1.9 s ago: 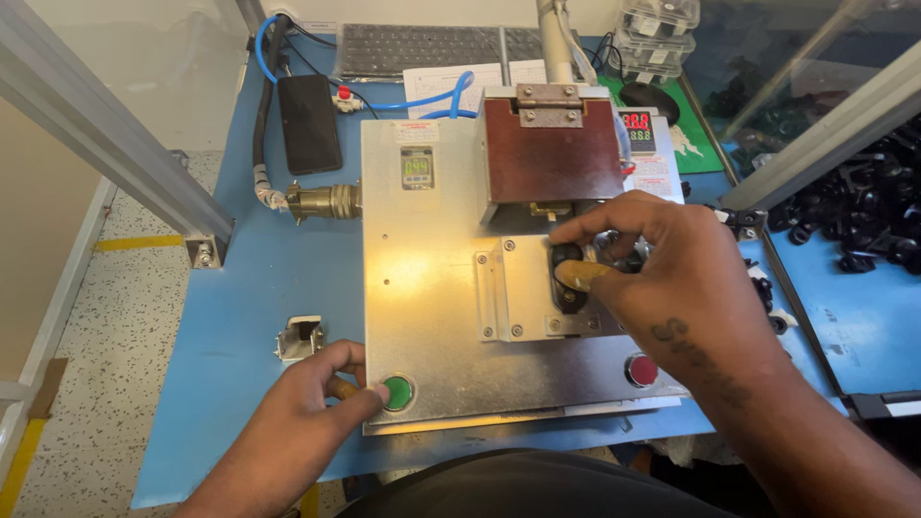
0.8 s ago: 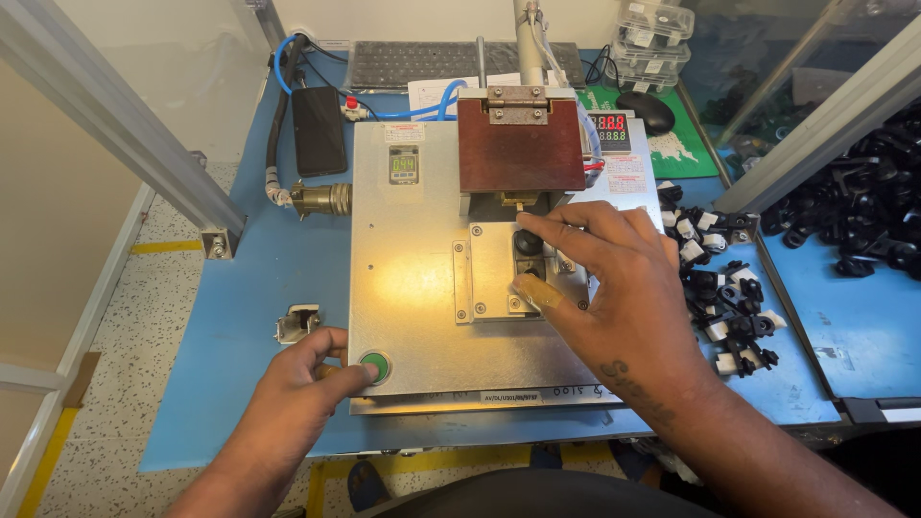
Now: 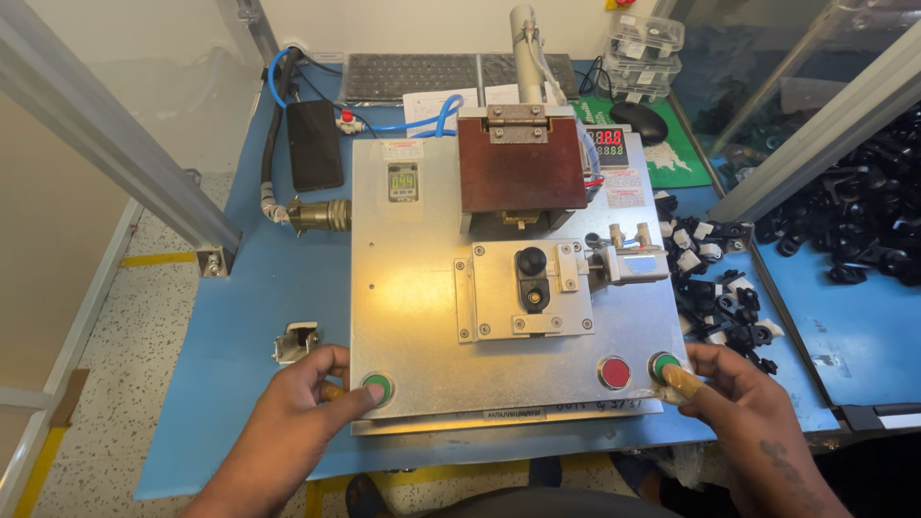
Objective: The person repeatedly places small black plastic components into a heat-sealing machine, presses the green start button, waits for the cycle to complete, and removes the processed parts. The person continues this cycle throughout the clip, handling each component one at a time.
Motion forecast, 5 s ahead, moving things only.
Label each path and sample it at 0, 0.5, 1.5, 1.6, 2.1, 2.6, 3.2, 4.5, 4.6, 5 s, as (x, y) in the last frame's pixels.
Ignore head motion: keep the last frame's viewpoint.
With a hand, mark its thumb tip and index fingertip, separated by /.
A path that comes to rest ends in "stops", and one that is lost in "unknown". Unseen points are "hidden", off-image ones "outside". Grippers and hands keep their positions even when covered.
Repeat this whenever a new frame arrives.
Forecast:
black plastic component: (532, 278) (532, 278) (537, 272) (535, 272) (532, 271) (531, 276) (538, 277) (538, 277) (538, 272) (546, 239)
black plastic component: hidden hidden hidden hidden hidden hidden hidden (710, 289) (730, 279) (644, 404)
left hand: (387, 380)/(377, 379) (388, 378)/(376, 376) (390, 418)/(370, 375) (389, 417)/(365, 375) (388, 419)/(369, 361) (392, 410)/(366, 370) (382, 373)/(381, 363) (546, 301)/(524, 264) (559, 281)/(533, 242) (562, 246)/(534, 227)
right hand: (669, 366)/(670, 362) (667, 359)/(665, 362) (524, 288)/(527, 258) (521, 287)/(525, 257) (520, 290)/(519, 258) (531, 292)/(519, 260) (693, 376)/(705, 365) (715, 300)/(730, 281) (728, 287)/(728, 264) (638, 398)/(612, 375)

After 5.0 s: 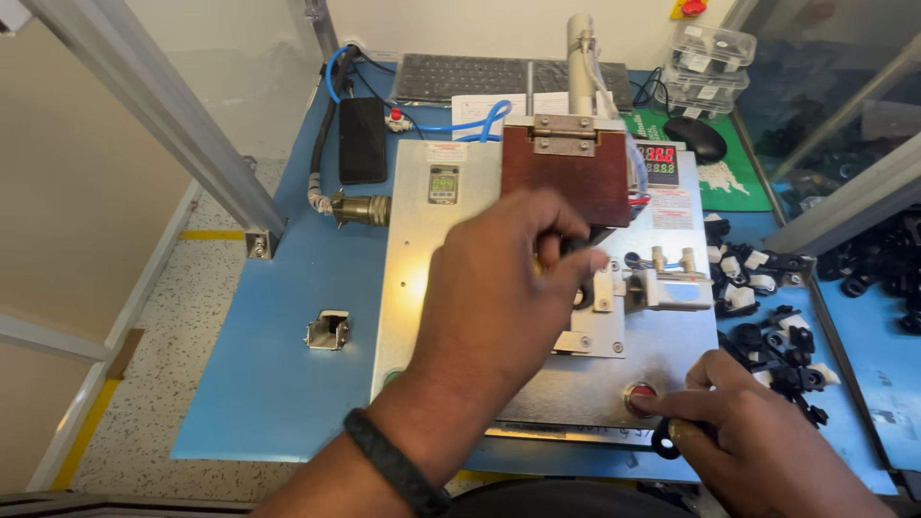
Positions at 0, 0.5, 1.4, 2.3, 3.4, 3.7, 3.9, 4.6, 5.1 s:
black plastic component: (578, 256) (311, 351) (357, 367) (347, 378) (359, 381) (361, 384) stops
black plastic component: (669, 437) (609, 306) (570, 298) (553, 302) (560, 288) (562, 285) (560, 289) (558, 288) (560, 296)
left hand: (594, 266)/(567, 244) (335, 338)/(327, 329) (395, 385)/(394, 366) (401, 379)/(384, 375) (416, 400)/(388, 356) (413, 402)/(389, 358) (416, 403)/(395, 365) (411, 399)/(393, 362) (412, 408)/(396, 377)
right hand: (663, 432)/(637, 402) (630, 314)/(617, 273) (560, 296)/(538, 252) (698, 405)/(705, 406) (550, 294)/(552, 263) (556, 297)/(559, 274) (556, 288)/(558, 270) (551, 292)/(550, 271) (573, 320)/(561, 276)

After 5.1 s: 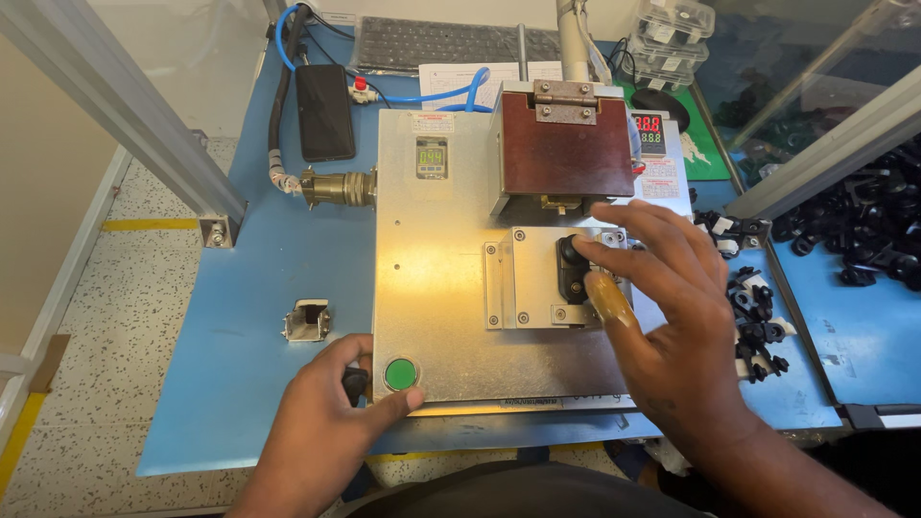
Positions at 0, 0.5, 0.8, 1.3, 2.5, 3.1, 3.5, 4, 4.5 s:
black plastic component: (354, 383) (354, 370) (353, 374) (360, 382) (513, 226) (278, 383) (288, 363) (341, 364) (338, 363)
black plastic component: (571, 269) (571, 268) (571, 268) (571, 268) (556, 204) (320, 362) (325, 352) (356, 356) (356, 359)
black plastic component: hidden hidden hidden hidden hidden (752, 287) (693, 394) (572, 261) (560, 248)
left hand: (422, 395)/(398, 365) (410, 363)/(400, 365) (410, 364)/(395, 363) (418, 367)/(390, 360) (594, 201)/(558, 179) (331, 346)/(316, 348) (344, 339)/(338, 335) (401, 364)/(378, 357) (399, 364)/(380, 355)
right hand: (594, 291)/(582, 248) (696, 367)/(712, 335) (686, 367)/(685, 358) (684, 346)/(669, 330) (670, 319)/(658, 293) (747, 274)/(741, 249) (665, 377)/(667, 350) (546, 259)/(582, 247) (536, 257)/(551, 237)

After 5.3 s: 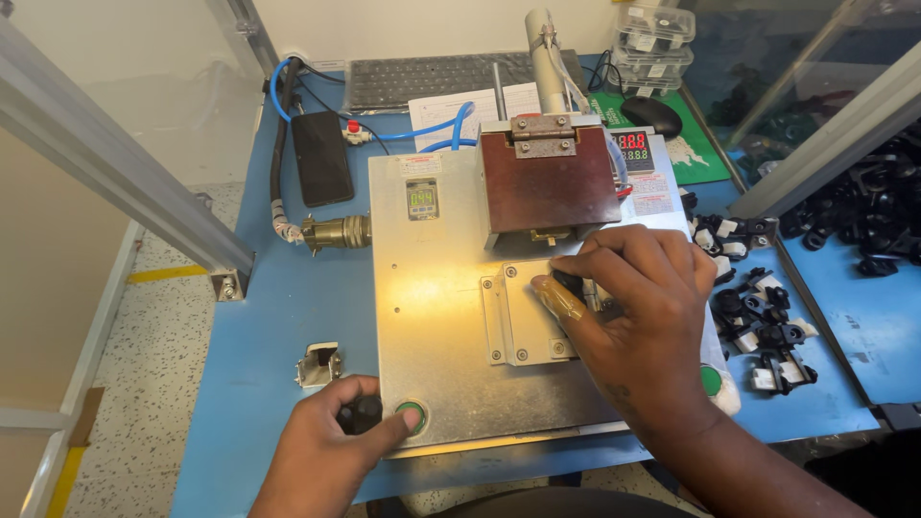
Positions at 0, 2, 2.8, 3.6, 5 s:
black plastic component: (568, 286) (652, 271) (556, 304) (561, 297) (561, 297)
right hand: (542, 291)/(561, 268) (613, 256)/(614, 239) (538, 327)/(539, 285) (691, 382)/(716, 333) (689, 373)/(677, 349)

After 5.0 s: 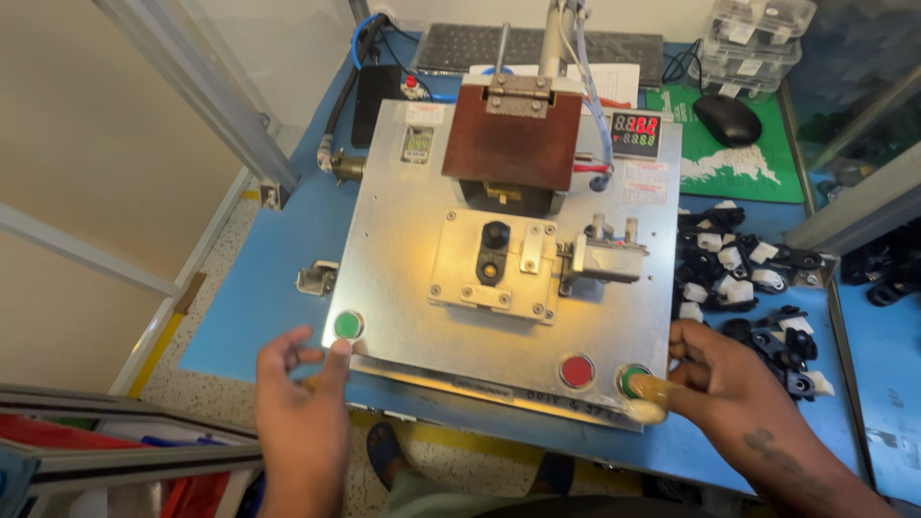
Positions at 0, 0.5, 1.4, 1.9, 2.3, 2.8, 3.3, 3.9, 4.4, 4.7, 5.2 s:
black plastic component: (492, 252) (492, 252) (492, 252) (492, 252) (492, 252) (492, 252) (492, 252) (484, 266) (534, 296) (524, 296) (497, 267)
left hand: (348, 351)/(327, 342) outside (412, 462)/(413, 467) (302, 257)/(312, 267) (340, 252)/(350, 262) (354, 264)/(365, 283) (332, 264)/(343, 273) (349, 278)/(358, 292) (302, 263)/(302, 269) (333, 260)/(339, 273) (357, 342)/(373, 308)
right hand: (634, 379)/(643, 357) (637, 379)/(646, 365) (603, 383)/(650, 353) (581, 369)/(649, 371) (575, 345)/(616, 364) (597, 364)/(664, 372) (559, 369)/(654, 347) (445, 247)/(471, 223) (491, 278)/(518, 247) (475, 264)/(501, 238) (453, 248)/(476, 233)

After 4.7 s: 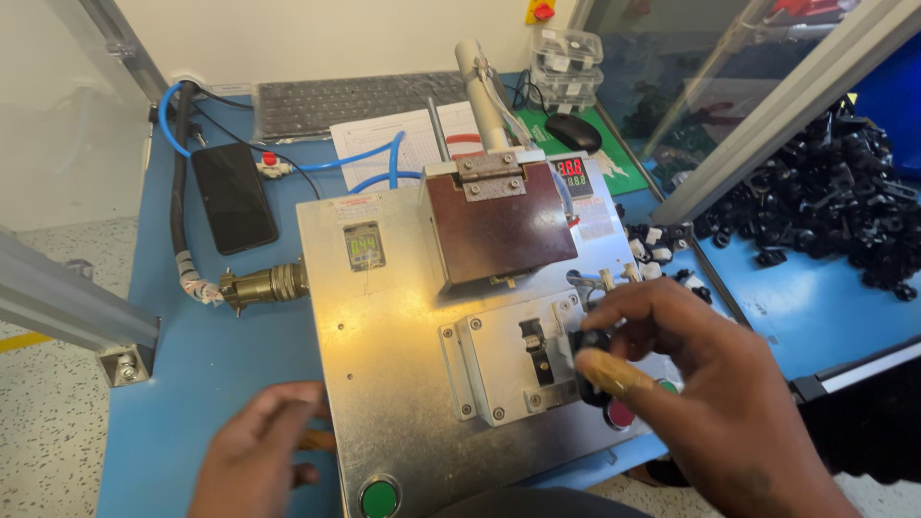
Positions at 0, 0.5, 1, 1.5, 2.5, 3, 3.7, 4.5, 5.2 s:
black plastic component: (591, 366) (541, 343) (539, 345) (541, 343) (535, 341) (535, 341) (549, 336) (540, 357) (542, 337)
left hand: (299, 396)/(307, 407) (385, 484)/(366, 429) (387, 480)/(367, 415) (402, 474)/(370, 397) (391, 483)/(374, 432) (393, 499)/(375, 454) outside/(380, 456) outside/(373, 468) (393, 494)/(380, 460)
right hand: (576, 364)/(581, 326) (532, 351)/(547, 327) (530, 348)/(545, 326) (532, 346)/(544, 325) (675, 399)/(667, 396) (674, 393)/(674, 373) (537, 383)/(551, 359) (531, 357)/(543, 369) (670, 399)/(677, 384)

